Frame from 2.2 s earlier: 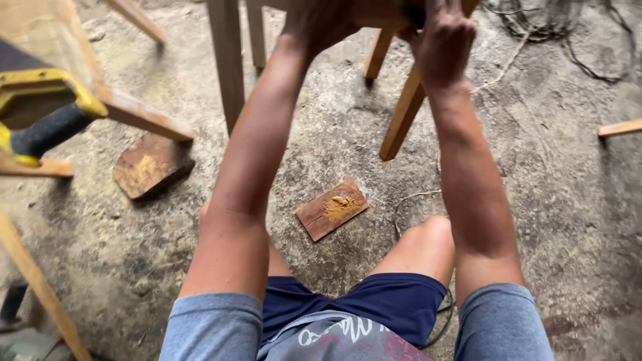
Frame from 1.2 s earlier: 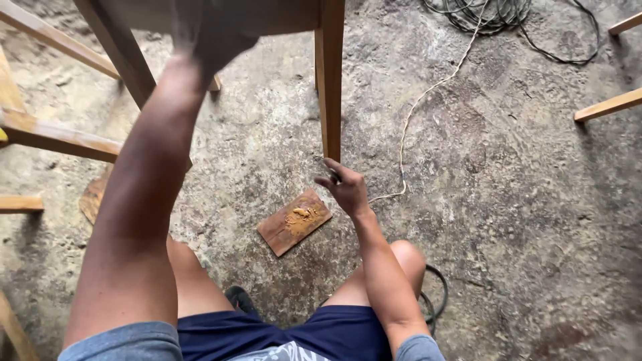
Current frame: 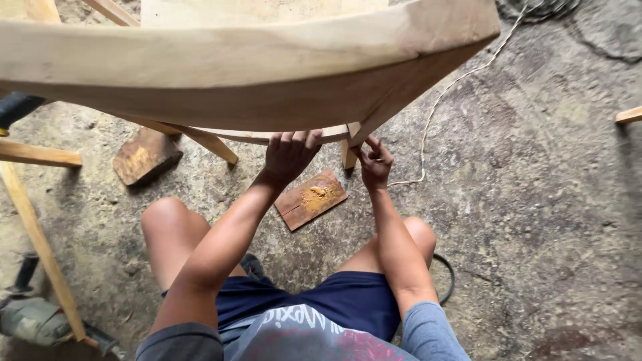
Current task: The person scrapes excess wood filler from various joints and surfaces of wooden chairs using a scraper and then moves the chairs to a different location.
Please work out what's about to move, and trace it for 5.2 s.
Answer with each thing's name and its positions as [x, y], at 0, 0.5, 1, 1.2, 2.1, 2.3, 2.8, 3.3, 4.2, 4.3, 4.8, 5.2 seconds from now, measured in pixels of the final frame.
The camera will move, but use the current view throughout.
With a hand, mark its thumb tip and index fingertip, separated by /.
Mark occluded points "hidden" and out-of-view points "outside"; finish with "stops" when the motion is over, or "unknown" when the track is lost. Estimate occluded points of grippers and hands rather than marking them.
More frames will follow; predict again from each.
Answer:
unfinished wooden chair with curved backrest: [261, 65] [259, 77] [272, 68] [295, 70] [257, 73] stops
narrow dark metal scraper blade: [367, 151] [319, 180] [285, 163] [293, 154] [311, 170] [327, 162] [312, 156] [308, 158] [312, 155] [311, 156] [345, 191] [364, 198]
left hand: [320, 141]/[315, 128] [253, 150]/[264, 140] [271, 142]/[281, 131] [289, 143]/[304, 133] [268, 135]/[286, 128] [278, 136]/[298, 134] [273, 138]/[296, 134] [292, 146]/[305, 141] [276, 138]/[292, 129] [275, 136]/[291, 128] [291, 191]/[275, 198] [302, 201]/[300, 210]
right hand: [353, 146]/[364, 130] [304, 188]/[309, 176] [277, 157]/[290, 132] [284, 149]/[298, 130] [316, 163]/[314, 157] [309, 153]/[309, 144] [296, 143]/[303, 135] [309, 150]/[318, 131] [312, 149]/[320, 133] [312, 149]/[318, 131] [337, 184]/[344, 174] [347, 189]/[359, 178]

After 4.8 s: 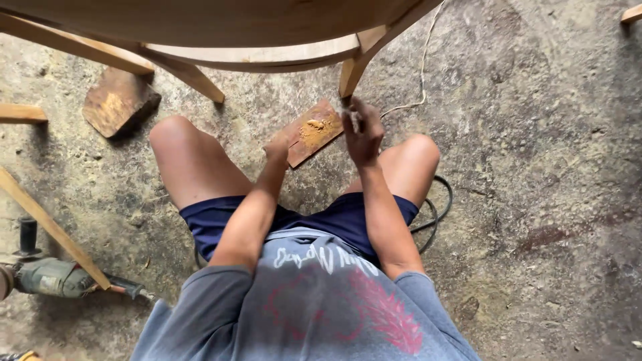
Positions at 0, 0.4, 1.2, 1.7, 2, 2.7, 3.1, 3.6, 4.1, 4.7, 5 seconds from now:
small reddish board with wood filler: [309, 133] [316, 124] [262, 123] [254, 85] [247, 76] [260, 70] [281, 35] [282, 44] [254, 89] [257, 89] [253, 98]
narrow dark metal scraper blade: [354, 118] [373, 125] [392, 117] [414, 169] [340, 144] hidden hidden hidden [354, 65] [342, 70] [347, 78]
left hand: [289, 126]/[272, 136] [301, 137]/[298, 147] [205, 142]/[219, 131] [194, 77]/[215, 72] [189, 63]/[210, 61] [207, 85]/[212, 93] [208, 99]/[217, 92] [213, 104]/[216, 91] [203, 74]/[213, 67] stops
right hand: [344, 112]/[353, 100] [354, 117]/[366, 104] [376, 115]/[391, 113] [394, 175]/[404, 164] [339, 158]/[347, 142] [316, 130]/[316, 115] [309, 109]/[313, 102] [298, 119]/[304, 109] [350, 85]/[350, 69] [340, 83]/[343, 69] [344, 94]/[343, 100]

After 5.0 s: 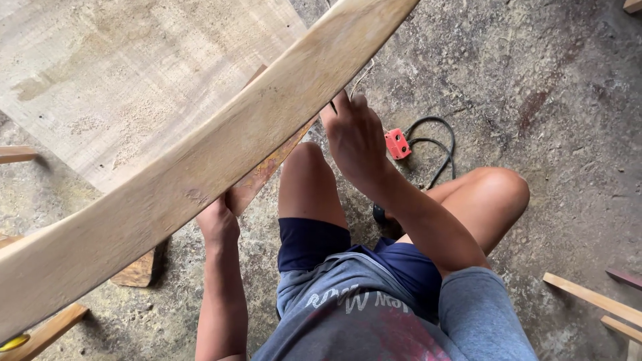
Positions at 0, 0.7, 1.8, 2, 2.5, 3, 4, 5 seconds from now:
small reddish board with wood filler: [263, 168] [253, 134] [257, 130] [252, 130] [258, 154] [255, 152] [266, 151] [251, 152]
narrow dark metal scraper blade: [332, 105] hidden [328, 121] [328, 114] [329, 96] [378, 143] [334, 95] [342, 100]
left hand: [218, 181]/[218, 172] [217, 190]/[216, 177] [214, 187]/[217, 176] [214, 188]/[219, 179] [214, 175]/[215, 165] [216, 174]/[230, 173] [216, 175]/[211, 166] [216, 183]/[223, 194]
right hand: [337, 118]/[340, 123] [327, 107]/[330, 101] [330, 129]/[333, 129] [340, 118]/[341, 117] [333, 116]/[323, 97] [368, 153]/[370, 143] [360, 124]/[347, 102] [349, 124]/[339, 103]

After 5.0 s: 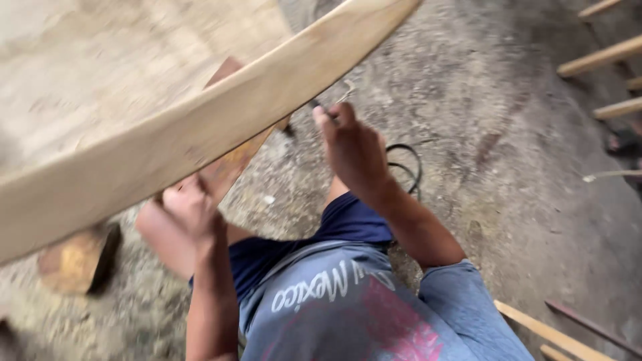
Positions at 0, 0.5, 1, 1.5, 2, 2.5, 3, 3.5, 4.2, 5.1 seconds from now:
small reddish board with wood filler: [229, 150] [216, 134] [218, 203] [199, 177] [191, 176] stops
narrow dark metal scraper blade: [323, 110] [329, 119] [328, 125] [327, 131] [318, 166] [268, 115] [265, 115] [280, 103] [315, 146] [337, 127]
left hand: [189, 178]/[194, 191] [201, 185]/[196, 170] [203, 190]/[197, 182] [168, 181]/[177, 163] [316, 176]/[314, 166] [263, 119]/[259, 118] [258, 117]/[257, 115] [266, 120]/[265, 115] [303, 153]/[306, 155] [254, 150]/[252, 142]
right hand: [327, 133]/[319, 113] [325, 125]/[327, 123] [318, 119]/[320, 120] [343, 140]/[341, 134] [325, 170]/[321, 159] [347, 159]/[343, 140] [353, 157]/[348, 145] [350, 157]/[347, 145] [318, 156]/[317, 150] [325, 138]/[321, 128]

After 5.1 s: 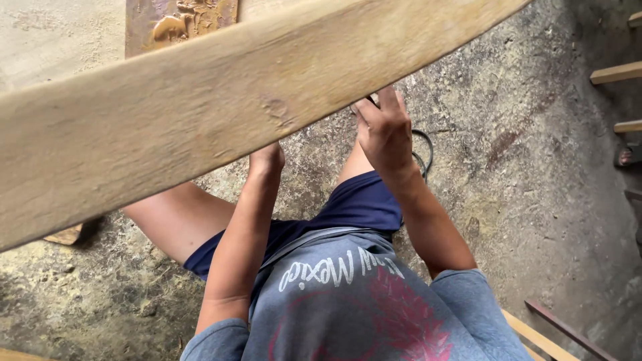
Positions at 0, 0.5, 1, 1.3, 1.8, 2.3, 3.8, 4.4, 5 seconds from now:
narrow dark metal scraper blade: [372, 100] [361, 94] [361, 94] [355, 82] [342, 69] [341, 68] [344, 71] [340, 69] [334, 128]
left hand: [266, 114]/[264, 104] [265, 108]/[256, 96] [258, 103]/[260, 91] [262, 97]/[246, 87] [264, 96]/[246, 86] [265, 92]/[247, 81] [265, 94]/[250, 83] [265, 98]/[257, 84] [336, 142]/[338, 129]
right hand: [356, 111]/[354, 99] [359, 108]/[351, 91] [361, 105]/[352, 80] [354, 98]/[351, 77] [347, 90]/[348, 67] [347, 88]/[350, 68] [355, 90]/[352, 70] [350, 87]/[347, 68] [344, 134]/[343, 121]

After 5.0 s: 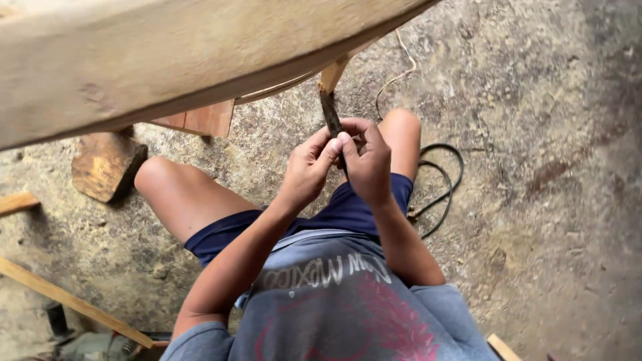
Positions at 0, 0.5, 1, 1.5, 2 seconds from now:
narrow dark metal scraper blade: [334, 125] [289, 75] [317, 63] [297, 68] [320, 59]
left hand: [334, 140]/[341, 126] [293, 62]/[284, 61] [299, 71]/[299, 67] [300, 65]/[301, 53] [307, 69]/[305, 59]
right hand: [342, 132]/[342, 119] [384, 139]/[389, 119] [398, 138]/[403, 120] [427, 137]/[435, 117] [451, 134]/[459, 113]

